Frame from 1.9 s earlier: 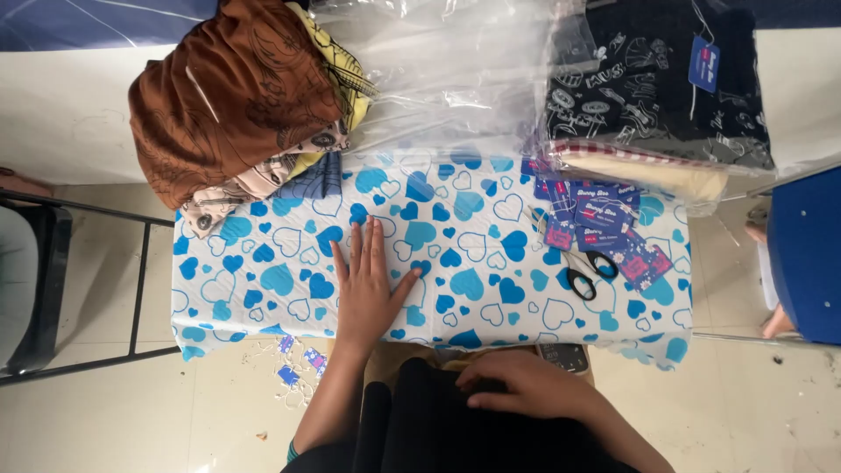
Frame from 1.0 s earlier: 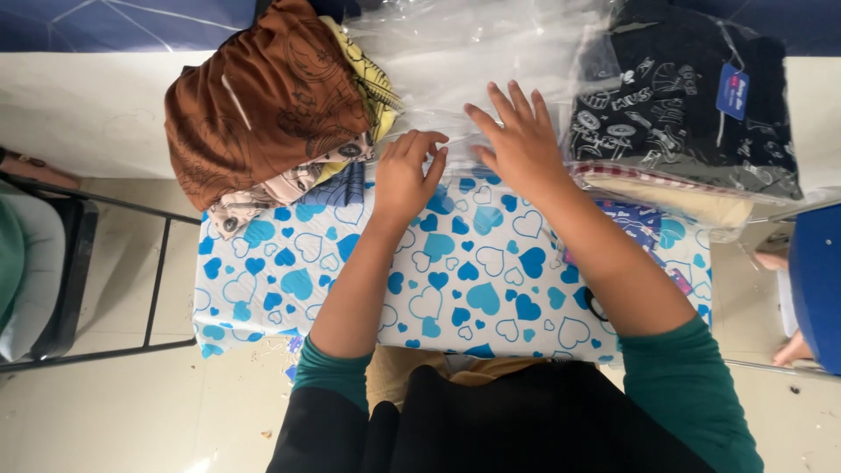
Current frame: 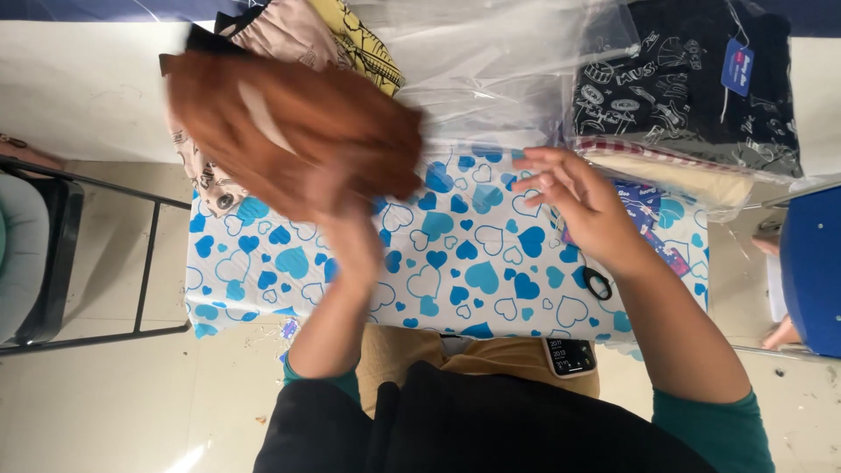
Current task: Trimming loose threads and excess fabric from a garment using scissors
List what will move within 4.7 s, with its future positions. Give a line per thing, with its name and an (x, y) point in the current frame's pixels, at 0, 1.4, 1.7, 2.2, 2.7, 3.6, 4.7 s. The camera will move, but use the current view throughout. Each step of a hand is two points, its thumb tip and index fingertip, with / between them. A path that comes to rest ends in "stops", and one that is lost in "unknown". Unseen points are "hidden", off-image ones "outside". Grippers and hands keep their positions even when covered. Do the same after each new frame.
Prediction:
brown printed shorts with black waistband: (292, 129) (485, 178) (485, 177) (461, 174) (414, 162) (416, 145) (424, 162)
black-handled scissors: (586, 265) (596, 274) (593, 276) (603, 244) (487, 158) (483, 155) (478, 163)
left hand: (342, 180)/(334, 138) (458, 201)/(454, 188) (437, 181)/(432, 152) (429, 126)/(445, 113) (409, 118)/(431, 120) (419, 125)/(442, 136) (409, 120)/(409, 102)
right hand: (542, 181)/(522, 153) (604, 296)/(609, 264) (601, 308)/(606, 284) (590, 280)/(599, 225) (497, 183)/(502, 148) (491, 179)/(497, 149) (497, 181)/(488, 159)

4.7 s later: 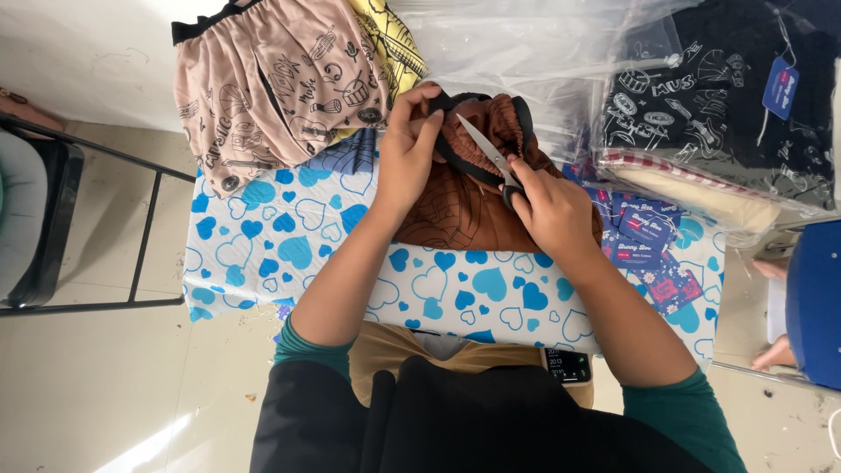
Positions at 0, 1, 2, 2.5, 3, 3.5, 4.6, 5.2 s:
left hand: (435, 114)/(437, 95) (430, 123)/(438, 127) (439, 125)/(443, 135) (426, 125)/(431, 131) (425, 125)/(429, 131) (439, 123)/(444, 130) (426, 125)/(432, 131) (434, 123)/(442, 131)

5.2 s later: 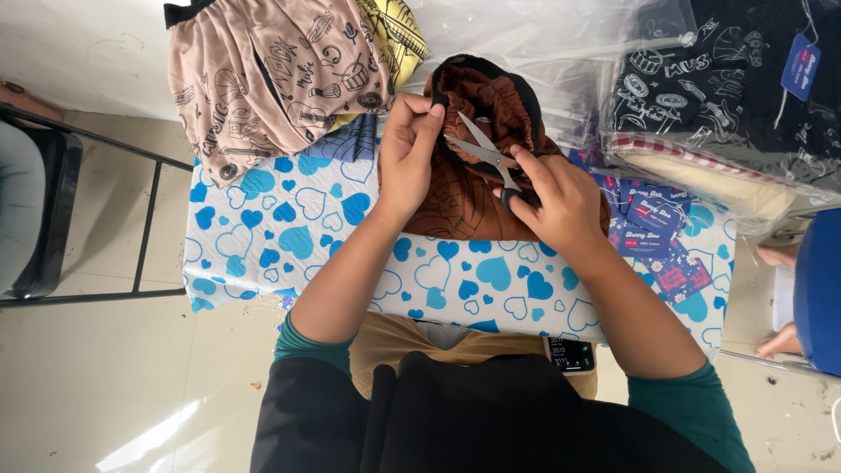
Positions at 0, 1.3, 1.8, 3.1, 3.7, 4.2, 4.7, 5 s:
right hand: (509, 182)/(515, 150) (521, 178)/(517, 149) (525, 174)/(520, 147) (523, 181)/(516, 154) (520, 177)/(522, 149) (518, 177)/(516, 152) stops

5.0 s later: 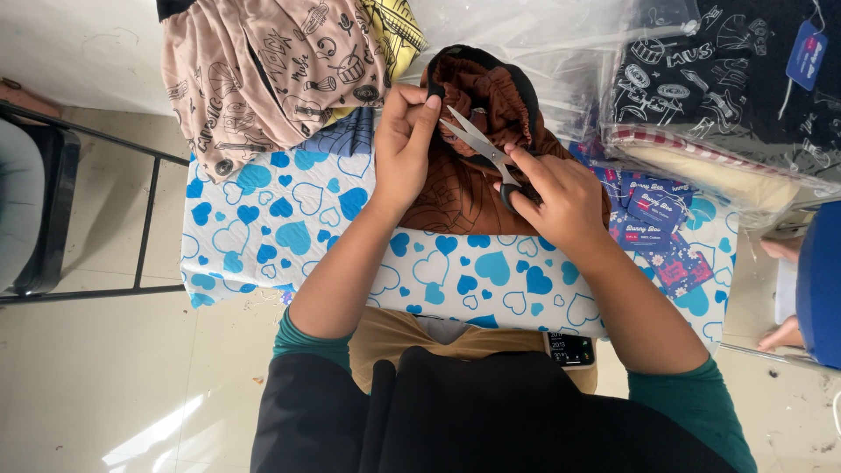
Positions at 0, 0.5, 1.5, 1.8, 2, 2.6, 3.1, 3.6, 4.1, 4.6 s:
black-handled scissors: (495, 154) (502, 154) (551, 146) (588, 129) (610, 127) (645, 117) (536, 144) (522, 153) (535, 145) (518, 154)
left hand: (433, 102)/(431, 111) (432, 102)/(430, 111) (449, 110)/(473, 93) (430, 107)/(452, 105) (414, 89)/(445, 88) (457, 130)/(454, 120) (484, 136)/(485, 126) (485, 141)/(482, 131) stops
right hand: (518, 178)/(510, 151) (527, 171)/(516, 150) (515, 165)/(546, 144) (542, 151)/(558, 131) (566, 153)/(580, 137) (603, 145)/(602, 123) (547, 159)/(550, 147) (518, 167)/(538, 149) (528, 162)/(549, 150) (528, 167)/(546, 143)

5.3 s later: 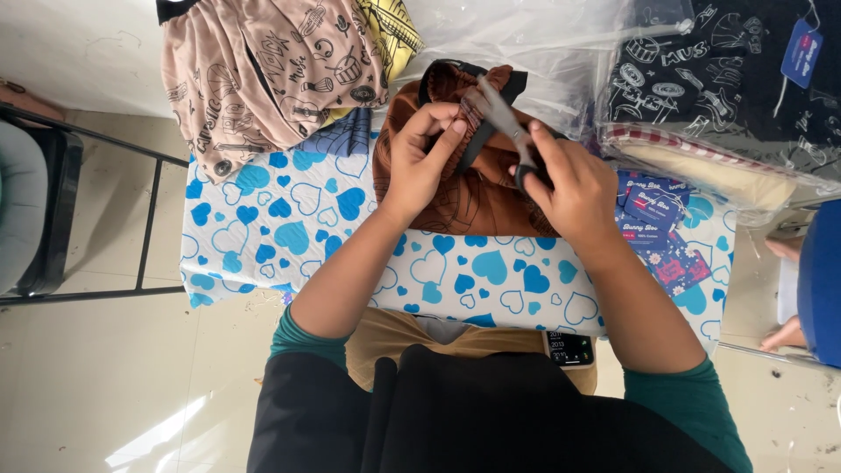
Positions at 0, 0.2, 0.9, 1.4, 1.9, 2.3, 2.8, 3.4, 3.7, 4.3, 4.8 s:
brown printed shorts with black waistband: (473, 155) (472, 154) (477, 152) (486, 151) (480, 151) (476, 150) (472, 149) (473, 151) (473, 151) (465, 162) (472, 173)
black-handled scissors: (519, 139) (521, 137) (536, 165) (642, 126) (600, 129) (592, 141) (581, 144) (506, 152) (503, 153) (581, 142) (524, 153)
left hand: (456, 123)/(464, 112) (446, 120)/(457, 112) (492, 150)/(498, 132) (506, 159)/(499, 135) (487, 143)/(490, 155) (507, 160)/(506, 135) (495, 148)/(500, 136) (472, 130)/(475, 131) (464, 123)/(472, 129) (487, 199)/(502, 198) (468, 124)/(452, 81)
right hand: (525, 161)/(532, 124) (530, 162)/(535, 129) (493, 192)/(510, 168) (580, 140)/(605, 128) (543, 163)/(560, 137) (539, 176)/(547, 145) (535, 179)/(540, 151) (508, 173)/(519, 151) (505, 173)/(517, 150) (547, 153)/(570, 131) (508, 180)/(523, 146)

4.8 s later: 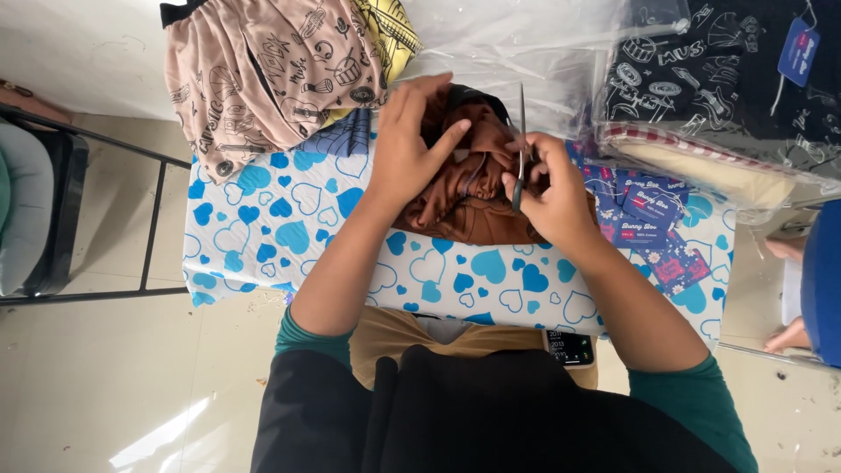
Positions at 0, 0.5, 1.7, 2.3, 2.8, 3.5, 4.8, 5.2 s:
black-handled scissors: (522, 151) (565, 153) (564, 151) (562, 150) (605, 145) (512, 202) (484, 183) (483, 182)
left hand: (466, 122)/(450, 80) (398, 88)/(402, 68) (381, 107)/(397, 95) (377, 106)/(398, 95) (386, 112)/(406, 95) (440, 133)/(445, 85) (444, 127)/(436, 91) (445, 128)/(435, 91)
right hand: (507, 178)/(521, 144) (561, 153)/(582, 131) (566, 151)/(583, 130) (561, 153)/(574, 128) (568, 152)/(603, 115) (508, 260)/(500, 238) (482, 232)/(480, 218) (480, 228)/(481, 217)

